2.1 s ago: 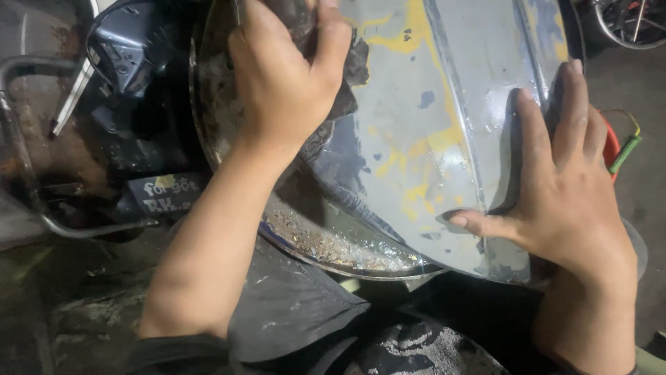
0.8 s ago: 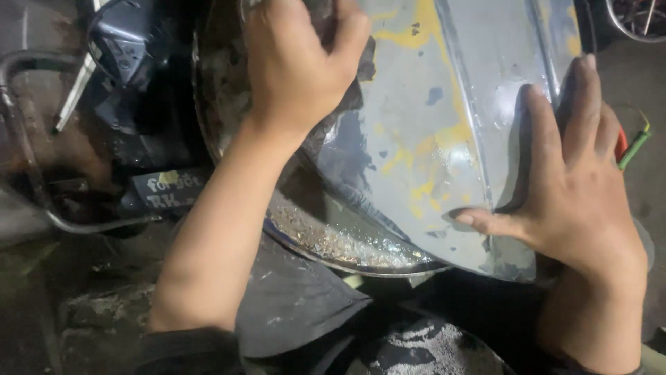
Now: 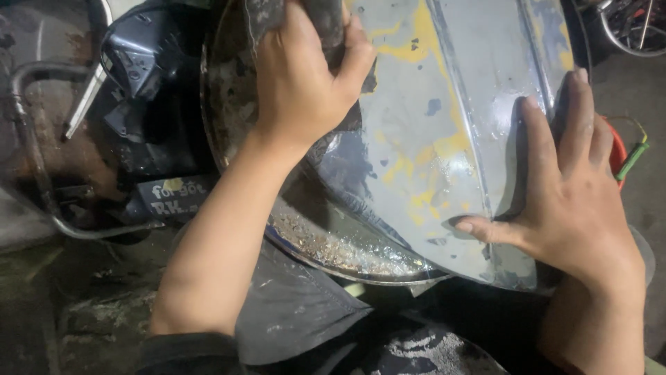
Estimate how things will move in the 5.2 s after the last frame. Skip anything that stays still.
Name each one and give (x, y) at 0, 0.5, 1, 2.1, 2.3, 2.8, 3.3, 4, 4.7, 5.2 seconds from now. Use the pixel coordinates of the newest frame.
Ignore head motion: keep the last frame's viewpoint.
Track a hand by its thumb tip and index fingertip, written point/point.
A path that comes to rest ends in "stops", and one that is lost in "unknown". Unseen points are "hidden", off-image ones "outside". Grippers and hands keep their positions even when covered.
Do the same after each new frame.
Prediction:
black-handled paint scraper: (333, 54) (335, 55) (340, 57) (347, 57) (359, 59) (348, 57) (363, 58) (369, 59) (351, 45) (322, 40)
left hand: (359, 28)/(342, 22) (359, 32)/(343, 11) (364, 25)/(347, 10) (369, 30)/(356, 7) (376, 38)/outside (368, 39)/outside (376, 44)/outside (379, 40)/(371, 19) (365, 31)/outside (394, 32)/(339, 14)

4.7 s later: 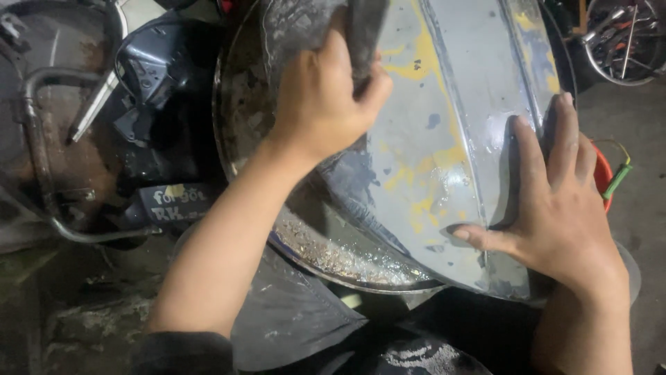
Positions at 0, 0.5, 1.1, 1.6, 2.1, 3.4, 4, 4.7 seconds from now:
black-handled paint scraper: (361, 69) (338, 64) (344, 62) (357, 71) (366, 74) (351, 71) (359, 77) (366, 77)
left hand: (374, 57)/(365, 24) (402, 60)/(354, 42) (389, 47)/(359, 41) (380, 56)/(363, 30) (383, 61)/(374, 32) (375, 56)/(365, 24) (376, 67)/(365, 36) (375, 63)/(365, 30)

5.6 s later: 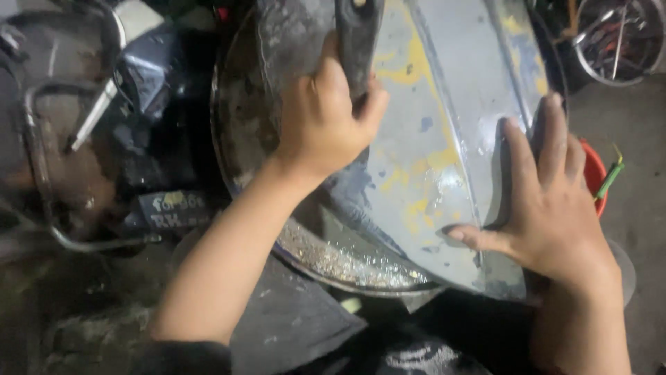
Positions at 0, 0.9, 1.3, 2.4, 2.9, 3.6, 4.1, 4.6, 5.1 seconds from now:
black-handled paint scraper: (357, 83) (359, 96) (360, 99) (355, 99) (344, 84) (322, 60) (332, 47) (353, 37) (355, 43)
left hand: (368, 76)/(352, 36) (372, 89)/(364, 66) (373, 90)/(363, 64) (418, 133)/(378, 82) (391, 116)/(372, 67) (378, 63)/outside (378, 23)/outside (395, 1)/outside (383, 3)/outside

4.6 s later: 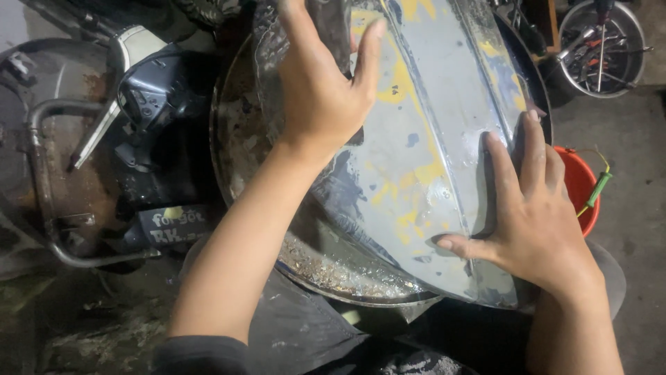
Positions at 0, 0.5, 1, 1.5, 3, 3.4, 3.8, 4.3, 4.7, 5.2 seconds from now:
black-handled paint scraper: (339, 57) (342, 62) (347, 60) (340, 64) (334, 71) (327, 114) (352, 90) (336, 89) (334, 90) (338, 95)
left hand: (377, 25)/outside (367, 26)/outside (371, 25)/outside (358, 30)/outside (349, 44)/outside (345, 90)/(293, 39) (367, 58)/(322, 12) (351, 59)/(296, 12) (350, 61)/(300, 10) (357, 74)/(306, 23)
right hand: (433, 244)/(496, 134) (432, 238)/(494, 133) (432, 223)/(490, 131) (433, 216)/(492, 133) (433, 213)/(489, 132) stops

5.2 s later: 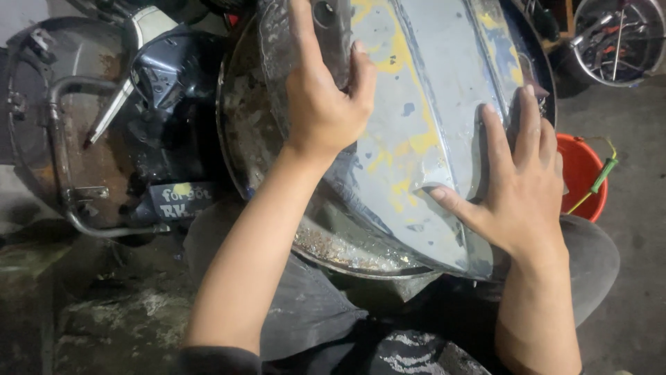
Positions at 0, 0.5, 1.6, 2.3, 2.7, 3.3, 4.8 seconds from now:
black-handled paint scraper: (339, 69) (371, 52) (371, 90) (348, 23) (343, 21) (347, 42) (348, 35)
left hand: (359, 50)/outside (387, 29)/outside (380, 73)/(366, 10) outside outside (357, 21)/outside (358, 17)/outside

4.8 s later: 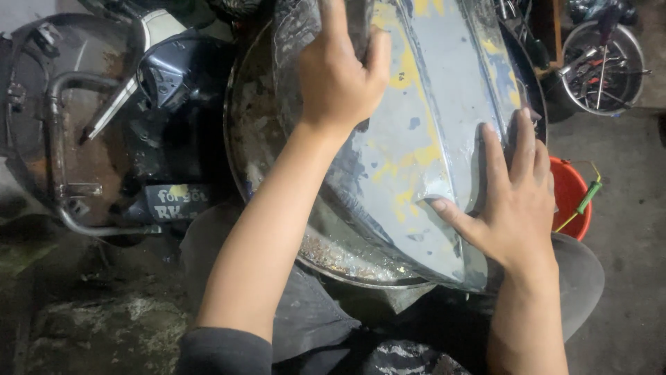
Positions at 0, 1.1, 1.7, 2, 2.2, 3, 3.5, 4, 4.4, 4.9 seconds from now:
black-handled paint scraper: (359, 47) (355, 49) (352, 72) (368, 51) (357, 59) (362, 71) (362, 97) (364, 68) (351, 108) (383, 76)
left hand: (369, 31)/outside (365, 31)/outside (362, 59)/(322, 3) (376, 30)/outside (365, 42)/outside (368, 56)/(342, 5) (371, 86)/(351, 25) (375, 55)/(351, 2) (363, 93)/(335, 36) (391, 60)/(367, 8)

